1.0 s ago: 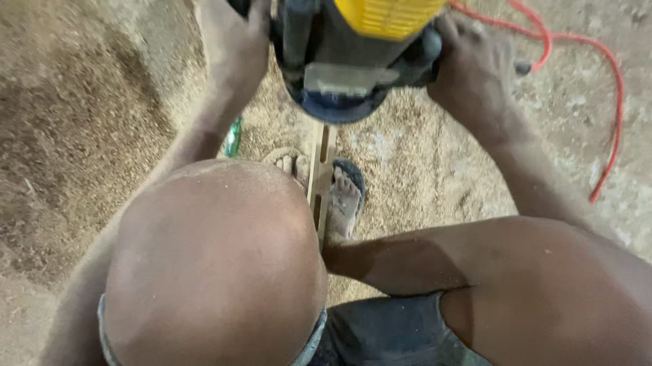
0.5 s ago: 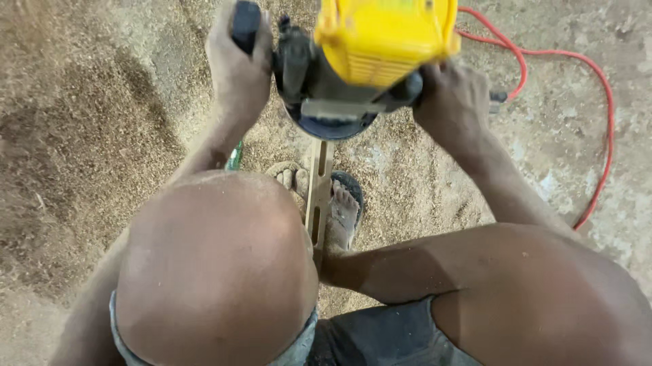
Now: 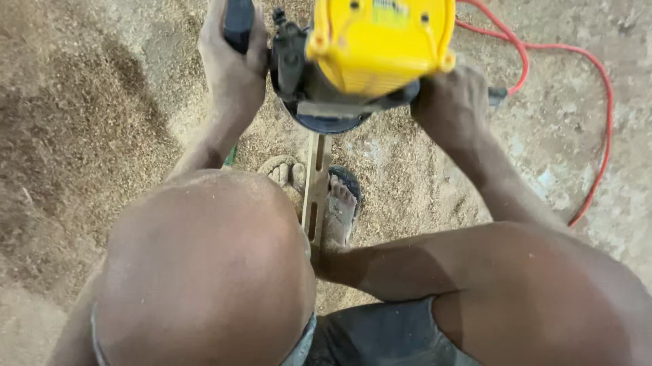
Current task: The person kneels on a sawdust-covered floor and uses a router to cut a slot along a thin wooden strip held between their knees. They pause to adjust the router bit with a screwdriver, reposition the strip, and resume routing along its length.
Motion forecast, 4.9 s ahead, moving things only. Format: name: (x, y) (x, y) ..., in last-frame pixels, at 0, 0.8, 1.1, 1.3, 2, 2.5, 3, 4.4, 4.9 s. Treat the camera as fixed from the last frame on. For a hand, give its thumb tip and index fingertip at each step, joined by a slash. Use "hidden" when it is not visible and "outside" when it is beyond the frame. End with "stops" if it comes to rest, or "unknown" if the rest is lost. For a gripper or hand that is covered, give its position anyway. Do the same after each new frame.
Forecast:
yellow and black router: (350, 59) (343, 49) (354, 59) (343, 44) (347, 59) (348, 52) (345, 40) (341, 35) (359, 55)
left hand: (255, 17)/(247, 18) outside/(243, 7) (257, 16)/(249, 14) outside (254, 10)/(243, 8) outside/(246, 5) outside/(242, 10) unknown
right hand: (426, 73)/(423, 68) (414, 72)/(428, 58) (430, 75)/(430, 69) (422, 73)/(428, 50) (428, 66)/(429, 55) (432, 71)/(432, 65) (416, 71)/(428, 39) (424, 62)/(425, 34) (428, 74)/(424, 71)

